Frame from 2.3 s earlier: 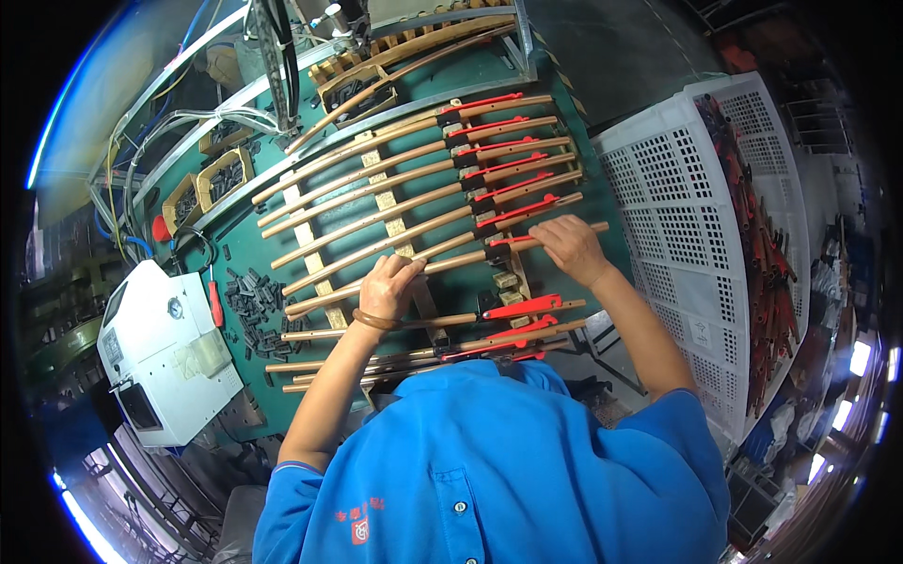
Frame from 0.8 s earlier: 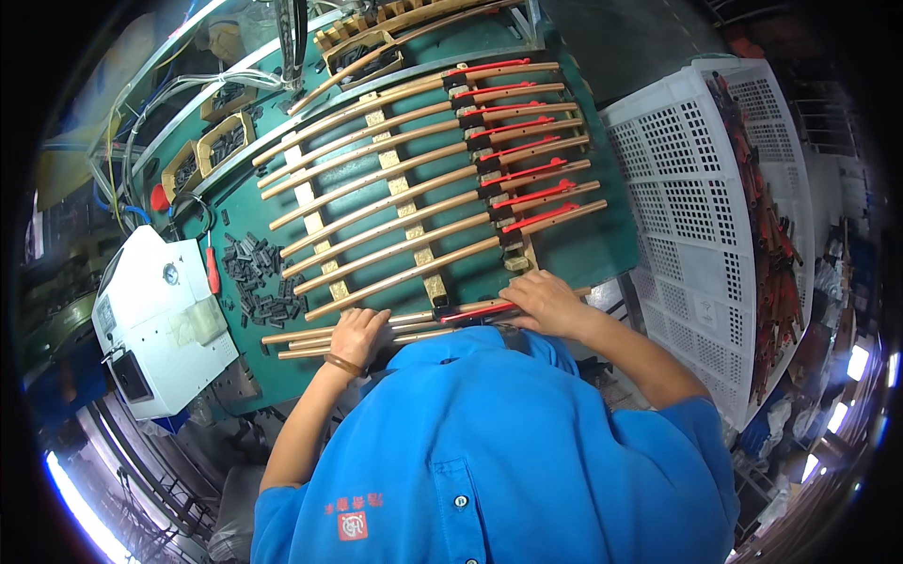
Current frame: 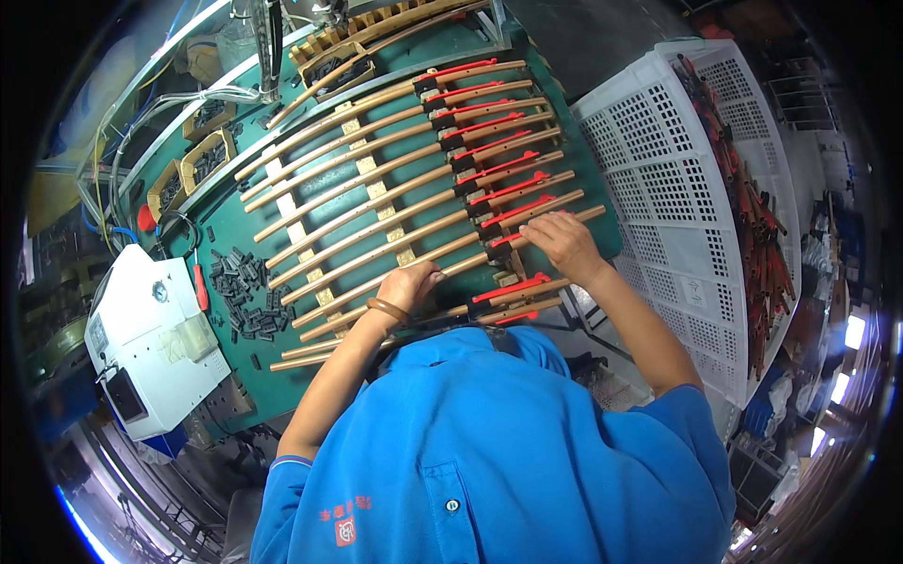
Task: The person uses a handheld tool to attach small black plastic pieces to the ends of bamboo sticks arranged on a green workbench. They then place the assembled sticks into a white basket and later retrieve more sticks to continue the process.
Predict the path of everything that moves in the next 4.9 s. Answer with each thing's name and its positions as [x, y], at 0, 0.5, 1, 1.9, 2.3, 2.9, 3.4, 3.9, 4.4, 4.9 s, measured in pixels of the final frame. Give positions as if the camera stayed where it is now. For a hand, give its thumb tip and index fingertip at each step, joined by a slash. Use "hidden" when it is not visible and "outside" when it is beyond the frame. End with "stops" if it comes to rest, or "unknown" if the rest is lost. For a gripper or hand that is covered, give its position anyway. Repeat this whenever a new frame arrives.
bamboo stick with red and black fitting: [430, 317] [430, 317] [438, 309] [447, 295] stops
bamboo stick with red and black fitting: [419, 333] [419, 333] [419, 333] [426, 336] [441, 328] [460, 311] [453, 324] stops
left hand: [439, 276]/[436, 273] [444, 276]/[441, 264] [379, 330]/[384, 314] [357, 356]/[361, 345] [376, 348]/[379, 342] [411, 335]/[413, 324] [364, 294]/[337, 270] [308, 174]/[281, 152] [308, 174]/[285, 156] [286, 194]/[256, 180]
right hand: [540, 238]/[527, 226] [533, 239]/[524, 226] [550, 283]/[541, 273] [519, 331]/[514, 314] [551, 305]/[530, 295] [556, 280]/[542, 269] [485, 275]/[475, 237] [419, 196]/[407, 154] [381, 131]/[382, 98] [393, 123]/[388, 93]

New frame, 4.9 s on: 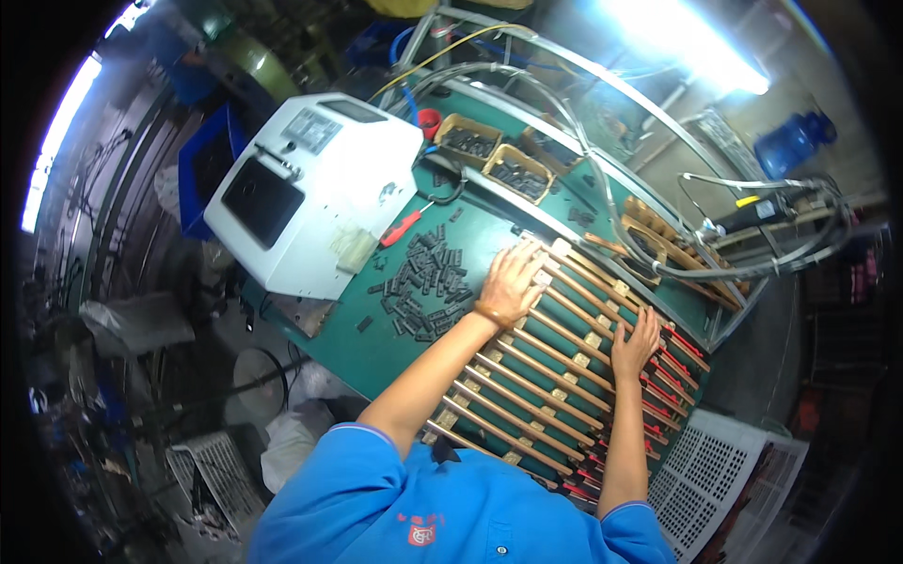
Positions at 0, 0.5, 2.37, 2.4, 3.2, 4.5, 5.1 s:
black electric screwdriver with hoses: [751, 214] [751, 214] [751, 214] [751, 214] [742, 236] [729, 254] [734, 276]
handful of small black plastic pieces: [430, 282] [423, 277] [571, 388] [572, 386] [534, 329] hidden [377, 297]
left hand: [542, 287]/[543, 255] [425, 291]/[411, 265] [565, 384]/[565, 379] [564, 383]/[563, 379] [536, 339]/[540, 329] [589, 283]/[594, 276] [372, 280]/[376, 278]
right hand: [623, 325]/[643, 307] [451, 293]/[455, 255] [579, 394]/[580, 389] [577, 395]/[578, 389] [714, 236]/[729, 224] [717, 242]/[731, 226] [725, 259]/[738, 248]

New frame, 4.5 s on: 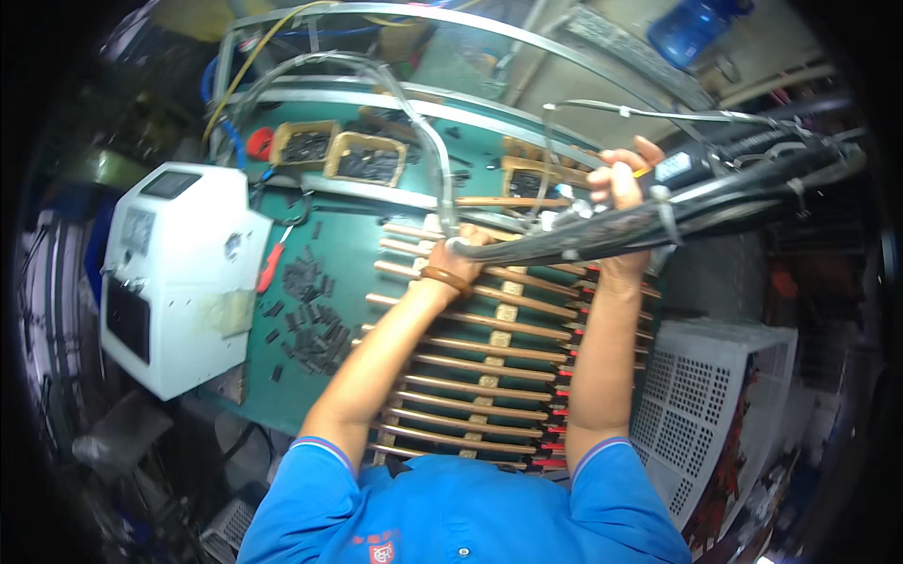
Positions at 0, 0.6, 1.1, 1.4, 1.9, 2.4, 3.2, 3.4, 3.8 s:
black electric screwdriver with hoses: [642, 183] [655, 208] [637, 208] [631, 223] [594, 290] [614, 387] [597, 370] stops
handful of small black plastic pieces: hidden [277, 344] [256, 357] [260, 354] [387, 356] [477, 356] [476, 340] stops
left hand: [487, 250]/[491, 240] [264, 329]/[269, 324] [259, 359]/[257, 357] [259, 356]/[259, 354] [390, 357]/[389, 354] [475, 350]/[474, 350] [471, 329]/[471, 336] stops
right hand: [623, 169]/[639, 142] [640, 187]/[656, 166] [621, 189]/[631, 166] [627, 201]/[638, 178] [595, 256]/[602, 226] [591, 337]/[622, 290] [581, 340]/[629, 306] [584, 340]/[635, 302] [588, 336]/[634, 308]

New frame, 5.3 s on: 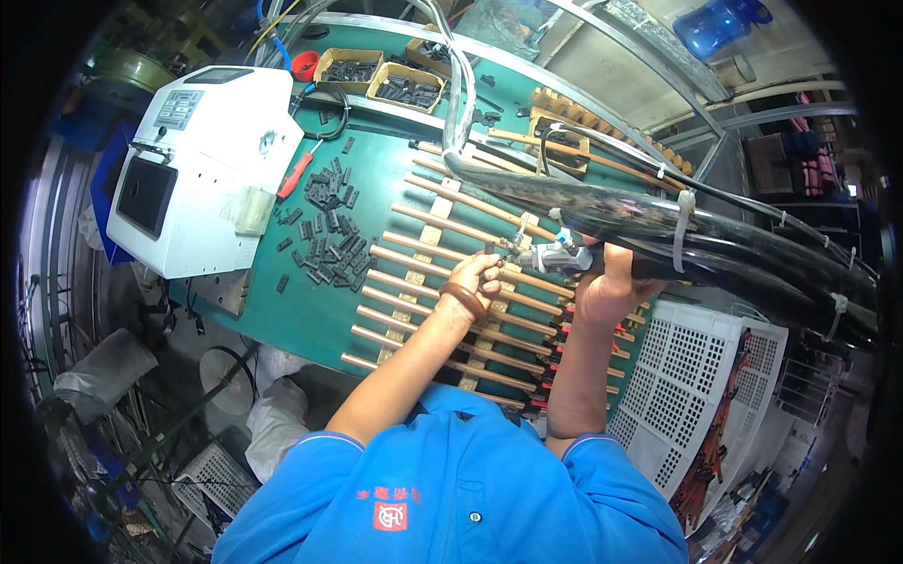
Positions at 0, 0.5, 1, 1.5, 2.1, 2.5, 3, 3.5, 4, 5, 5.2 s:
black electric screwdriver with hoses: [631, 259] [631, 257] [671, 178] [651, 147] [647, 156] [644, 160] [648, 162] [667, 167] [664, 166] [676, 165] [658, 163]
handful of small black plastic pieces: [492, 257] [496, 255] [499, 198] [517, 172] hidden hidden hidden [500, 210] [499, 212] hidden hidden
left hand: [494, 256]/[491, 253] [498, 255]/[495, 256] [494, 202]/[496, 192] [522, 192]/[519, 181] [520, 192]/[522, 181] [528, 201]/[526, 177] [507, 177]/[510, 171] [511, 191]/[506, 186] [508, 193]/[508, 192] [523, 179]/[514, 174] [527, 201]/[521, 185]
right hand: [607, 248]/[661, 230] [616, 231]/[644, 218] [662, 144]/[683, 129] [634, 124]/[649, 110] [637, 130]/[654, 115] [636, 132]/[651, 123] [639, 134]/[653, 123] [659, 138]/[672, 123] [656, 137]/[669, 123] [668, 137]/[685, 129] [652, 137]/[666, 129]

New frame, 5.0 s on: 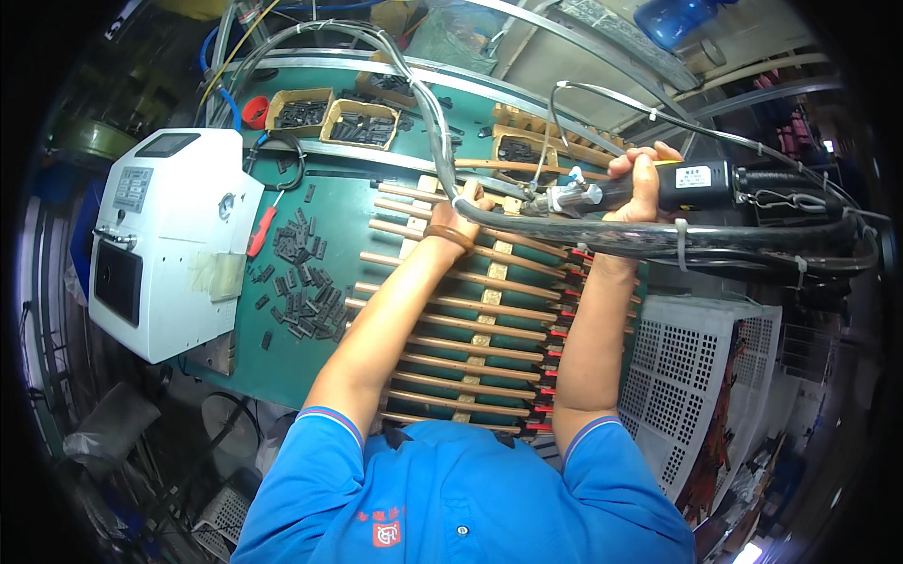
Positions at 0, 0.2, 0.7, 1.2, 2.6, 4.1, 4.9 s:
black electric screwdriver with hoses: [650, 188] [630, 187] [609, 185] [599, 185] [575, 169] [559, 163] [675, 176]
handful of small black plastic pieces: hidden hidden [493, 202] [492, 202] hidden hidden [441, 216]
left hand: [492, 205]/[482, 200] [498, 228]/[491, 211] [484, 215]/[493, 207] [486, 214]/[490, 209] [485, 210]/[484, 204] [485, 208]/[482, 197] [451, 207]/[448, 202]
right hand: [640, 158]/[658, 144] [622, 160]/[637, 147] [601, 156]/[619, 146] [588, 156]/[607, 145] [560, 147]/[578, 140] [534, 156]/[555, 138] [659, 148]/[676, 130]

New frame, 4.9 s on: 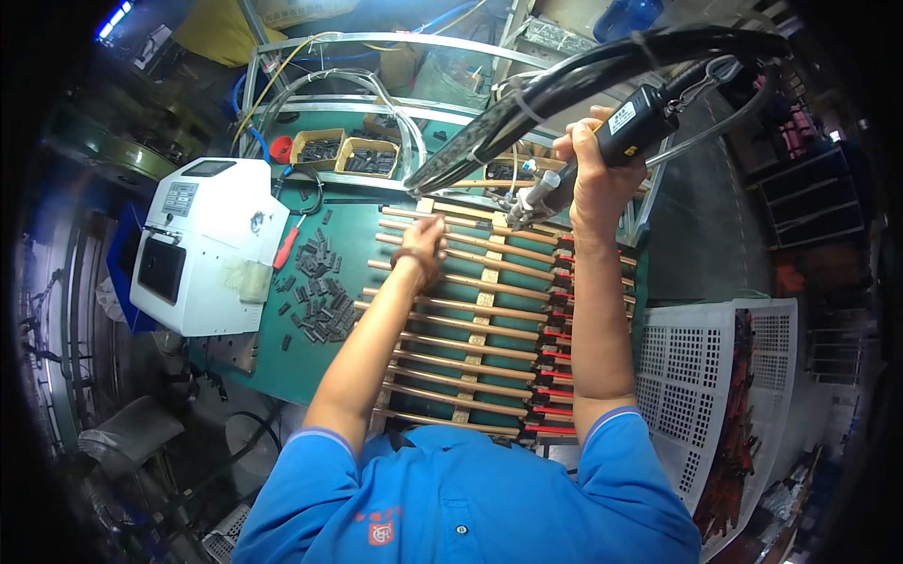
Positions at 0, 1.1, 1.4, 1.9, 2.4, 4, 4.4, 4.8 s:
black electric screwdriver with hoses: [600, 149] [542, 249] [553, 253] [545, 255] [517, 265] [531, 282] [528, 290] [528, 292]
left hand: [446, 224]/[445, 221] [290, 282]/[288, 280] [291, 291]/[291, 289] [283, 294]/[281, 290] [430, 311]/[433, 307] [444, 320]/[440, 314] stops
right hand: [578, 129]/[592, 111] [521, 221]/[540, 204] [542, 231]/[563, 207] [531, 232]/[541, 221] [495, 238]/[518, 216] [512, 256]/[521, 245] [505, 268]/[508, 262] [505, 267]/[510, 263]

